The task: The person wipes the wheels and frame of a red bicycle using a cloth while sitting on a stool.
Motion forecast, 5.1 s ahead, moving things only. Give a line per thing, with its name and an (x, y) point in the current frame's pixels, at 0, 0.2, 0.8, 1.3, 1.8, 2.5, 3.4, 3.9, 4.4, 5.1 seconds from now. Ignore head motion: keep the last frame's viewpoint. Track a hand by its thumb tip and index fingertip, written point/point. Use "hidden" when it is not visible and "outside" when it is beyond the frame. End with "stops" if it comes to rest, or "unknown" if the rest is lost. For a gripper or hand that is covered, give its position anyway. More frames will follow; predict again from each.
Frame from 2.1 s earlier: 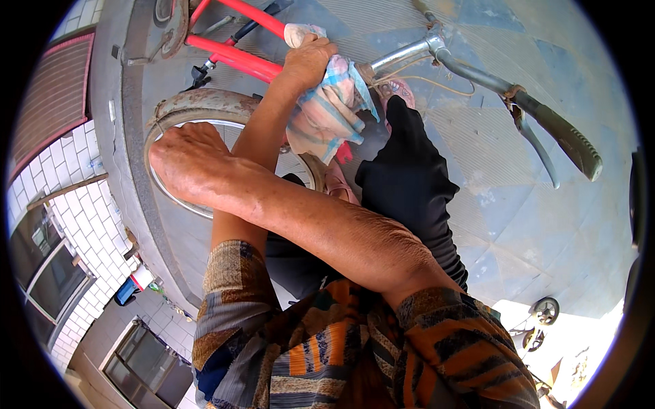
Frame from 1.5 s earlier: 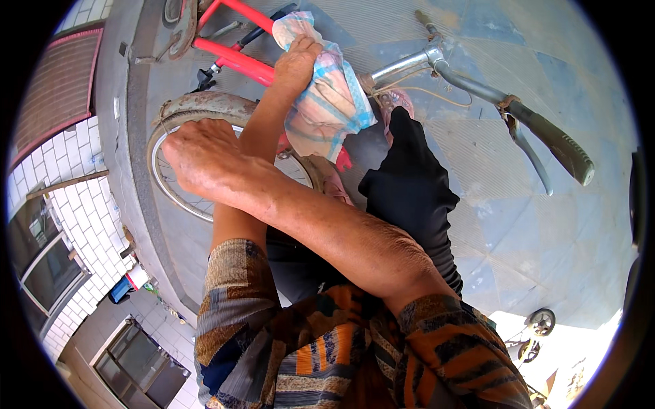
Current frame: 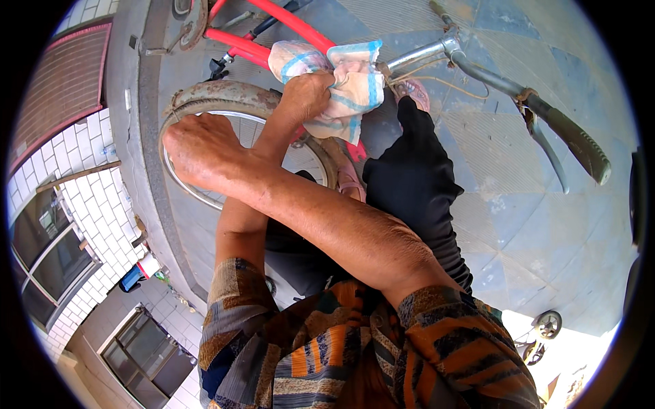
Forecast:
plaid cloth: (338, 84) (348, 86) (342, 98) (306, 121) (303, 103) (283, 87) (309, 17) (296, 57) (303, 33) (315, 57)
left hand: (321, 91)/(326, 86) (322, 107)/(336, 87) (320, 127)/(326, 107) (279, 126)/(283, 108) (294, 121)/(271, 92) outside (484, 259)/(463, 253) (408, 176)/(402, 170) (421, 176)/(423, 166) (355, 133)/(346, 109)
right hand: (187, 153)/(184, 154) (188, 155)/(185, 156) (255, 132)/(250, 126) (332, 108)/(332, 99) (304, 93)/(294, 76) (283, 62)/(279, 58) outside outside outside (320, 78)/(315, 65)

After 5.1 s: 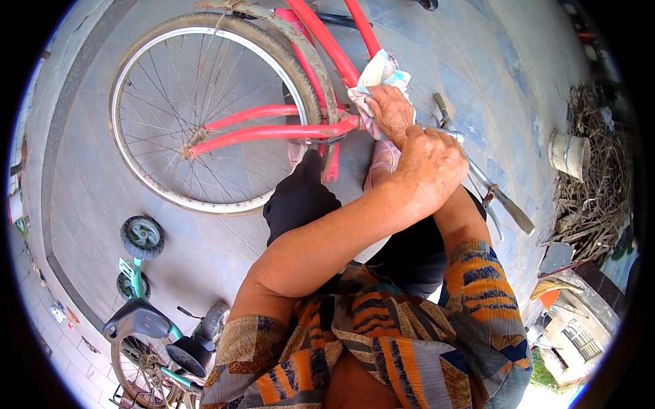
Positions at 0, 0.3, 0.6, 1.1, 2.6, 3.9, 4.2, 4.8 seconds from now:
plaid cloth: (377, 84) (343, 48) (353, 31) (364, 50) (392, 71) (438, 93) (439, 85) (448, 89)
left hand: (437, 169)/(440, 152) (453, 158)/(456, 137) (440, 134)/(439, 121) (441, 133)/(444, 131) (439, 111)/(427, 99) (421, 39)/(422, 46) (403, 31)/(406, 30) (412, 46)/(407, 40)
right hand: (366, 100)/(369, 88) (344, 33)/(350, 29) (314, 49)/(321, 23) (352, 74)/(350, 65) (406, 98)/(405, 81) (486, 87)/(475, 83) (492, 94)/(491, 86) (510, 97)/(513, 85)

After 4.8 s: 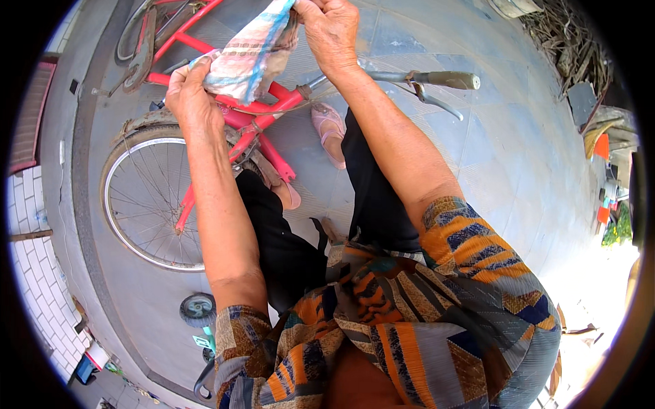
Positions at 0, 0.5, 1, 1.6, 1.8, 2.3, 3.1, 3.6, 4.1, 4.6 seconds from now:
plaid cloth: (251, 56) (365, 42) (445, 32) (449, 105) (446, 113) (407, 87) (402, 80) (402, 76) (412, 83) (401, 78)
left hand: (206, 61)/(199, 62) (309, 8)/(299, 13) outside (414, 84)/(411, 86) (418, 117)/(416, 124) (463, 80)/(455, 65) (433, 100)/(416, 65) (417, 82)/(409, 66) (448, 95)/(450, 71) (415, 90)/(413, 73)
right hand: (298, 1)/outside outside (543, 13)/(542, 9) (511, 85)/(510, 77) (492, 102)/(490, 95) (449, 125)/(449, 121) (429, 78)/(435, 55) (418, 93)/(415, 76) (456, 92)/(452, 81) (418, 88)/(416, 72)

